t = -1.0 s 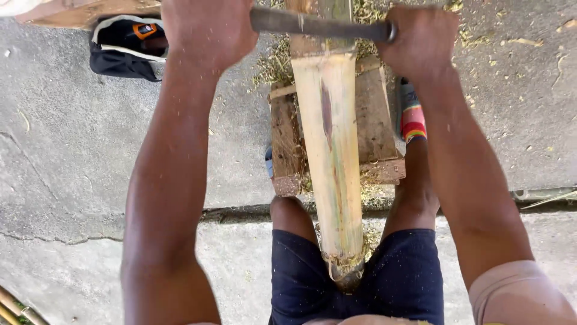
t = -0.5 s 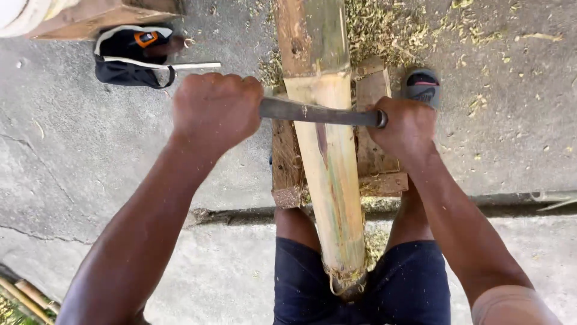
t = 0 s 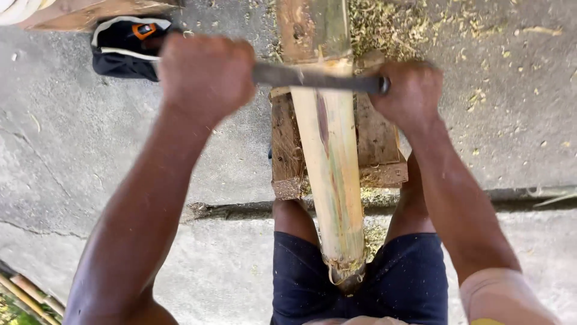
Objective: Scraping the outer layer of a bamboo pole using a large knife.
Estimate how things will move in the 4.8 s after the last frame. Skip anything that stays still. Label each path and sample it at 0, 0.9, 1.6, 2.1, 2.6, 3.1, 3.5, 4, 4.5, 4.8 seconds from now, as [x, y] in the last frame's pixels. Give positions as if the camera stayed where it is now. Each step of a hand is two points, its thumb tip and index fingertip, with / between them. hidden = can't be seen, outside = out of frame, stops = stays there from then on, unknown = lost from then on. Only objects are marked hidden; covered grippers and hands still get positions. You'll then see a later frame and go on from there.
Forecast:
large machete knife: [316, 79] [317, 68] [318, 83] [325, 104] [330, 102] [329, 23] [340, 138] [348, 163] [345, 160] [344, 159]
left hand: [242, 78]/[229, 82] [245, 52]/[226, 56] [255, 68]/[233, 81] [265, 63]/[260, 68] [273, 47]/[270, 49] [245, 41]/[240, 43] [284, 137]/[273, 142] [291, 166]/[280, 166] unknown
right hand: [372, 74]/[380, 83] [374, 59]/[377, 67] [363, 84]/[366, 89] [356, 95]/[362, 93] [352, 82]/[357, 77] [383, 48]/[393, 46] [399, 122]/[410, 127] [415, 143]/[425, 153] unknown

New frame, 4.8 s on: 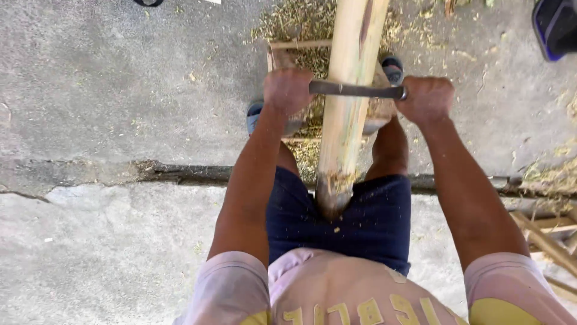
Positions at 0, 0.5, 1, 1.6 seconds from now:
large machete knife: [355, 90] [344, 142] [341, 92] [328, 85]
left hand: [309, 89]/[304, 84] [302, 142]/[300, 137] [320, 142]/[318, 130] [359, 255]/[336, 257]
right hand: [394, 86]/[412, 99] [387, 144]/[393, 143] [391, 108]/[397, 108] [380, 87]/[386, 88]

